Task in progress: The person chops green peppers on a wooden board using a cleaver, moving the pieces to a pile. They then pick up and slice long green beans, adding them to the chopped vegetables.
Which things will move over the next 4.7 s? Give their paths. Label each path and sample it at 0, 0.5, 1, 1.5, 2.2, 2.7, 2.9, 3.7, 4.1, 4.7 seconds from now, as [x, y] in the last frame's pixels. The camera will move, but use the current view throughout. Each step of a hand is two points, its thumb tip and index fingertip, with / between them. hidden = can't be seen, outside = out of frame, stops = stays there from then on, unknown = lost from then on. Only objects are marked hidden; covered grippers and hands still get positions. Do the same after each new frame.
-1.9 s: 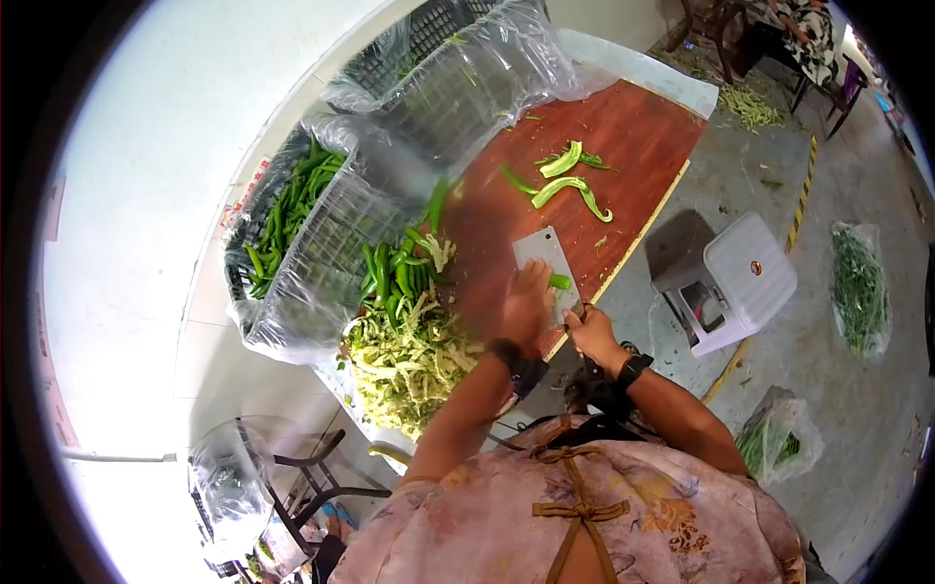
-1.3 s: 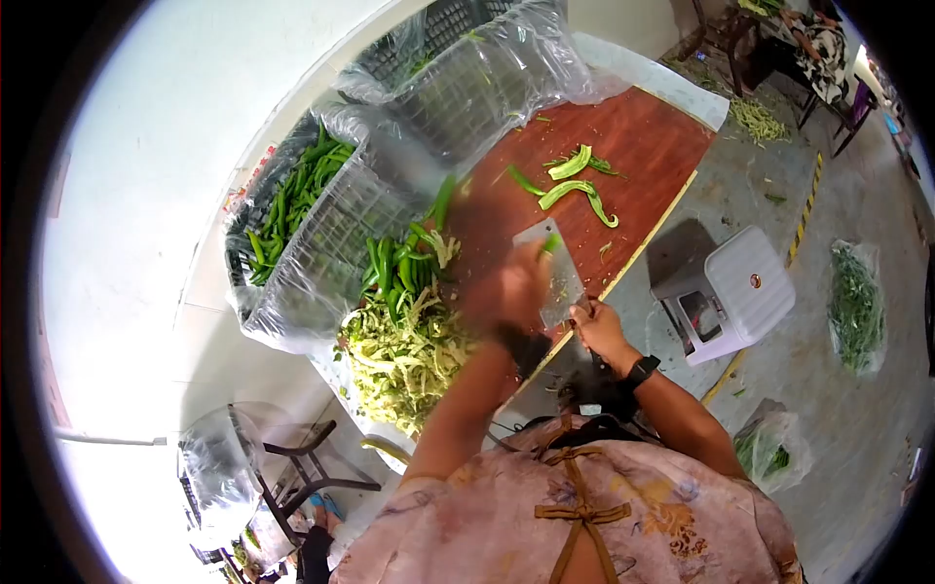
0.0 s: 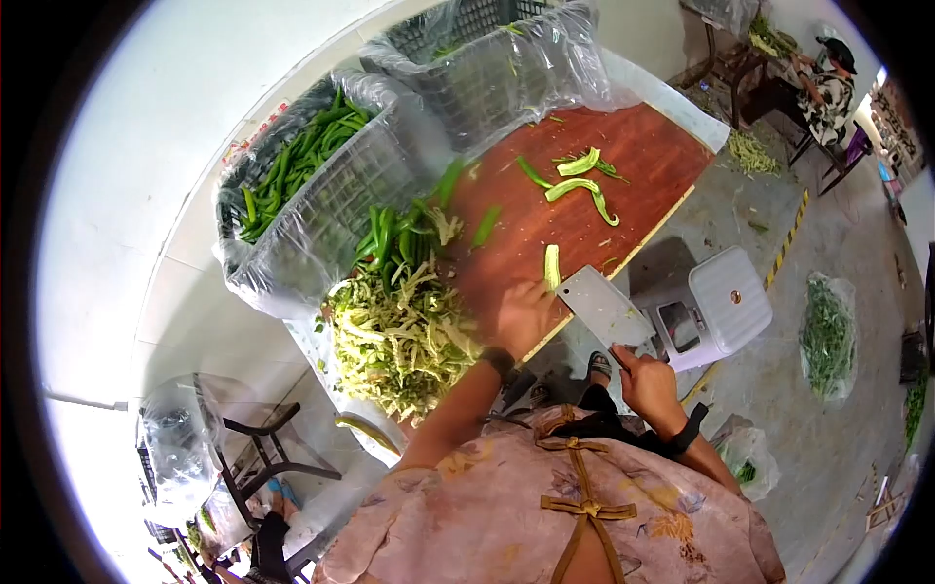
steel cleaver: [603, 308] [597, 310] [595, 315] [595, 309] [601, 305] [596, 294] [595, 298] [585, 282] [580, 268] [587, 256]
green pepper half: [552, 269] [545, 268] [549, 268] [553, 269] [552, 259] [550, 258] [551, 259] [545, 256] [541, 247] hidden
left hand: [553, 311]/[551, 291] [548, 306]/[549, 293] [542, 281]/[546, 271] [555, 277]/[549, 263] [557, 272]/[557, 264] [549, 267]/[556, 260] [545, 265]/[554, 257] [534, 267]/[541, 242] [532, 258]/[537, 237] [549, 290]/[548, 271]
right hand: [624, 369]/[616, 346] [616, 373]/[609, 346] [617, 379]/[610, 353] [614, 371]/[613, 348] [630, 372]/[621, 346] [620, 355]/[612, 329] [616, 357]/[609, 334] [607, 342]/[598, 316] [606, 322]/[595, 299] [633, 302]/[614, 282]

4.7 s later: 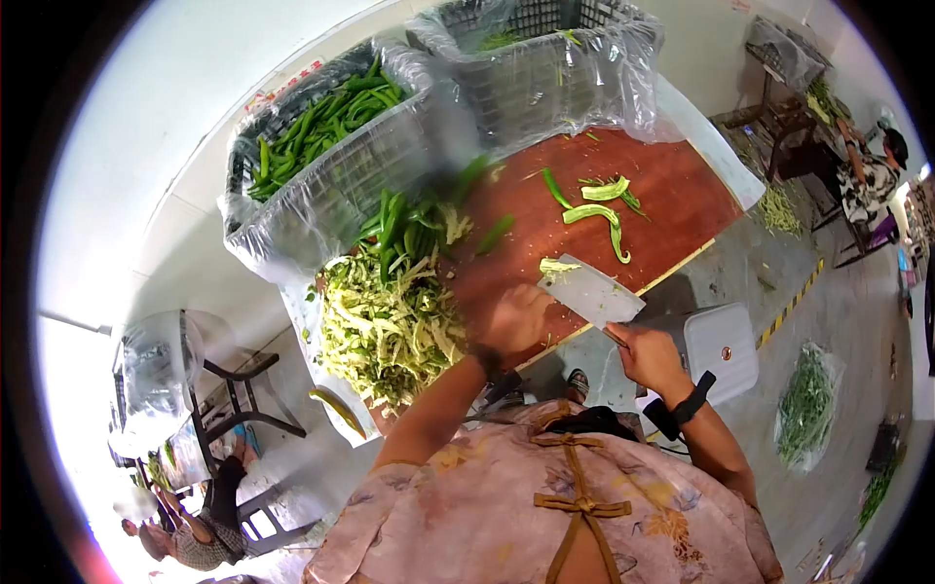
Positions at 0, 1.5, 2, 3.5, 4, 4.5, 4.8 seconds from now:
steel cleaver: [590, 292] [621, 276] [605, 301] [586, 294] [582, 326] [576, 321] [575, 313]
green pepper half: [495, 234] [495, 234] [495, 234] [529, 273] [533, 291] stops
green pepper half: hidden [565, 273] [567, 269] [565, 235] stops
left hand: [544, 314]/[548, 296] [562, 302]/[560, 287] [566, 314]/[567, 296] [506, 277]/[515, 273] [528, 283]/[533, 268] [528, 297]/[529, 278] [527, 297]/[531, 272]
right hand: [624, 348]/[610, 324] [642, 334]/[636, 306] [623, 358]/[615, 334] [611, 351]/[604, 325] [608, 385]/[599, 361] [593, 387]/[592, 354] [593, 379]/[588, 346]

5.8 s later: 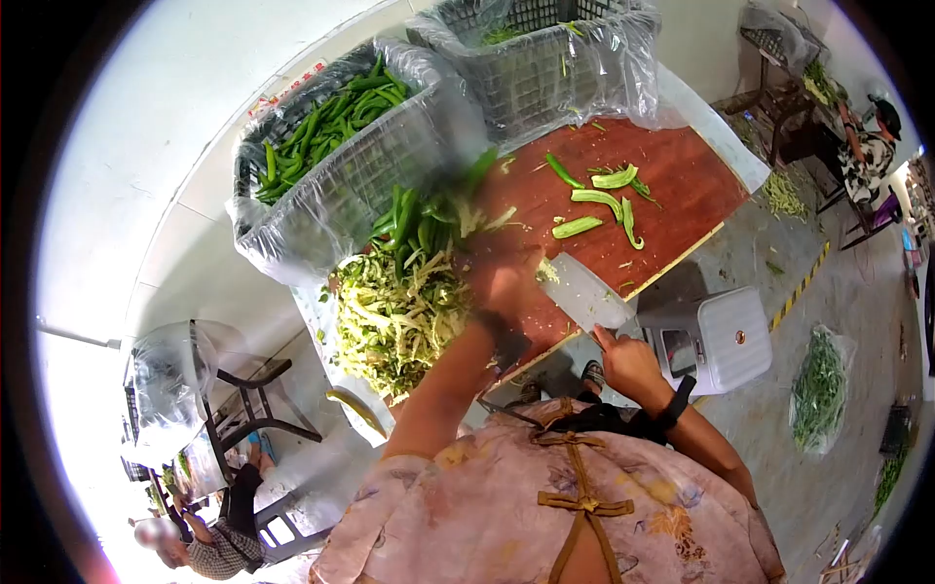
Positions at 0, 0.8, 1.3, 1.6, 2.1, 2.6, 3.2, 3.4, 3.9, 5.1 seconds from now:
steel cleaver: [584, 293] [574, 265] [569, 256] [569, 247] [577, 260] [613, 283] [578, 262] [588, 262] [630, 291] [611, 277]
green pepper half: [541, 267] [532, 249] [529, 243] [535, 244] [545, 247] [556, 249] [562, 270] [564, 277] [573, 220] [573, 220]
left hand: [529, 277]/[530, 259] [518, 254]/[524, 239] [514, 258]/[519, 243] [525, 244]/[529, 225] [507, 209]/[503, 199] [551, 277]/[549, 274] [556, 292]/[561, 283] [555, 287]/[553, 273] [522, 196]/[518, 180] [533, 294]/[540, 267]
right hand: [608, 354]/[602, 323] [599, 321]/[590, 293] [599, 310]/[589, 285] [609, 299]/[594, 272] [610, 308]/[595, 288] [641, 340]/[634, 314] [602, 316]/[597, 290] [618, 317]/[612, 290] [654, 349]/[648, 323] [642, 318]/[633, 322]

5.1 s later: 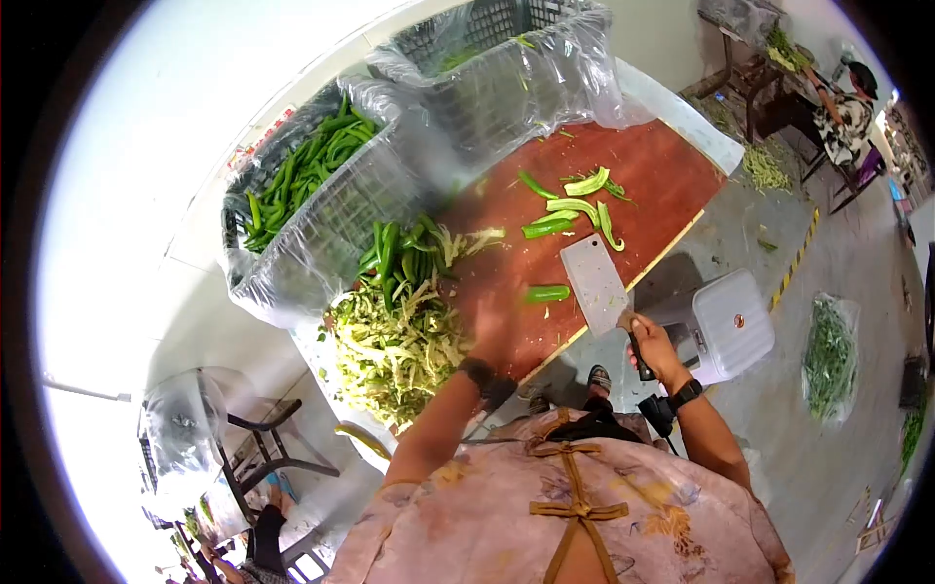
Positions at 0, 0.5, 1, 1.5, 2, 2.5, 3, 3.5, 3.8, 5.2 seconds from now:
steel cleaver: [595, 283] [594, 308] [588, 301] [569, 297] [569, 305] [549, 310] [532, 299] [532, 298] [589, 282] [577, 306]
long green pepper piece: [546, 293] [554, 287] [554, 289] [553, 289] [544, 296] [545, 297] [546, 297] [494, 235] [480, 235] [530, 276]
left hand: [521, 310]/[523, 283] [553, 306]/[556, 271] [550, 308]/[556, 277] [550, 306]/[554, 274] [536, 311]/[524, 275] [540, 311]/[523, 273] [535, 302]/[531, 279] [499, 252]/[503, 247] [490, 264]/[483, 250] [559, 333]/[556, 308]
right hand: [631, 319]/[623, 325] [614, 352]/[609, 356] [604, 345]/[601, 346] [584, 339]/[583, 340] [585, 348]/[585, 346] [565, 350]/[568, 349] [550, 337]/[555, 338] [556, 333]/[562, 332] [612, 343]/[612, 329] [602, 371]/[593, 343]

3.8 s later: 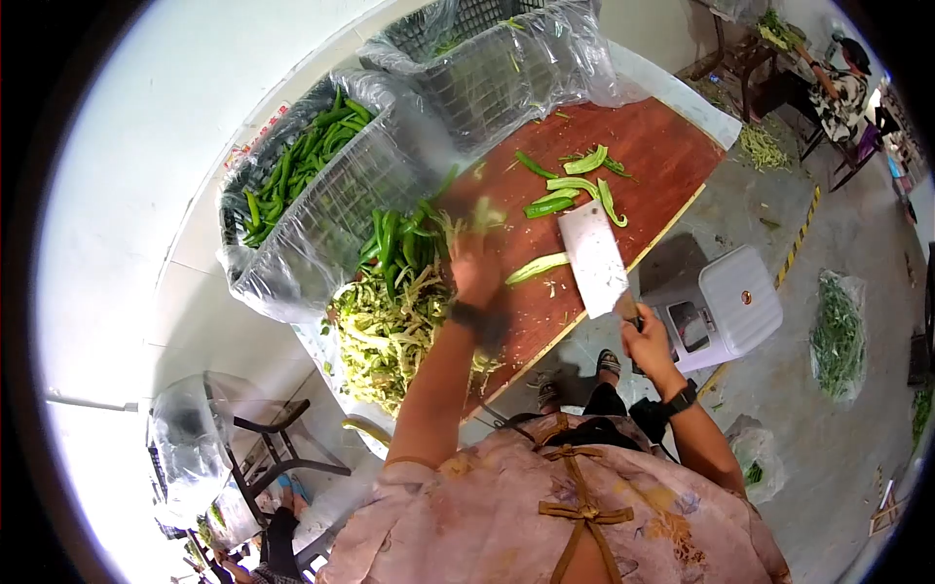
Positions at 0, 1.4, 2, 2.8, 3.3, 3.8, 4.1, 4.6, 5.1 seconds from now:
steel cleaver: [593, 258] [582, 281] [576, 279] [538, 247] [575, 242] [618, 288] [613, 291] [613, 297] [602, 294]
long green pepper piece: [481, 218] [533, 255] [526, 255] [531, 259] [533, 261] [561, 251] [571, 264] [572, 256] [562, 257]
left hand: [493, 245]/[484, 232] [566, 311]/[562, 286] [554, 306]/[555, 291] [558, 310]/[554, 288] [545, 293]/[545, 277] [544, 273]/[540, 270] [562, 296]/[562, 286] [569, 300]/[570, 291] [574, 304]/[571, 299]
right hand: [620, 319]/[620, 305] [612, 347]/[601, 319] [613, 343]/[601, 314] [572, 305]/[560, 279] [615, 300]/[610, 275] [646, 354]/[647, 326] [638, 358]/[639, 330] [635, 365]/[634, 336] [624, 365]/[623, 337]

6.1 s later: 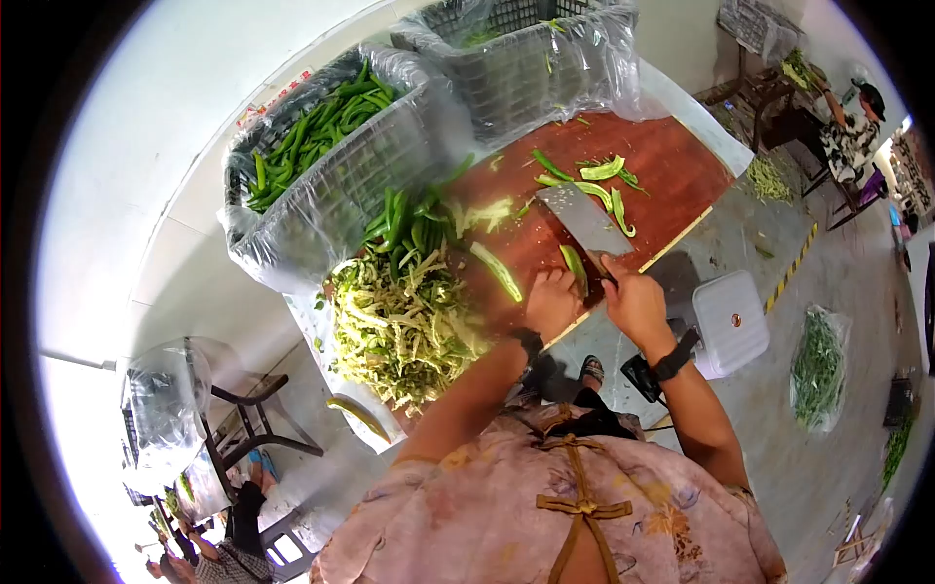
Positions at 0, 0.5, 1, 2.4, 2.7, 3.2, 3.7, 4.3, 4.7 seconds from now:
steel cleaver: [583, 219] [591, 305] [582, 321] [615, 316] [612, 304] [606, 304] [598, 299] [561, 283] [551, 284]
long green pepper piece: [574, 269] [561, 236] stops
long pale green pepper half: [497, 270] [500, 270] [516, 267] [536, 290] [543, 292] [543, 287] [545, 289] [517, 281] hidden
left hand: [578, 296]/[575, 287] [506, 283]/[503, 266] [506, 269]/[498, 246] [555, 315]/[554, 288] [559, 318]/[558, 288] [553, 313]/[549, 286] [529, 309]/[515, 277] [520, 300]/[513, 270] [510, 291]/[507, 266]
right hand: [606, 284]/[604, 258] [628, 370]/[623, 344] [618, 390]/[615, 365] [660, 376]/[650, 355] [662, 357]/[650, 338] [657, 352]/[645, 333] [648, 349]/[636, 333] [614, 330]/[599, 313] [599, 330]/[583, 313]

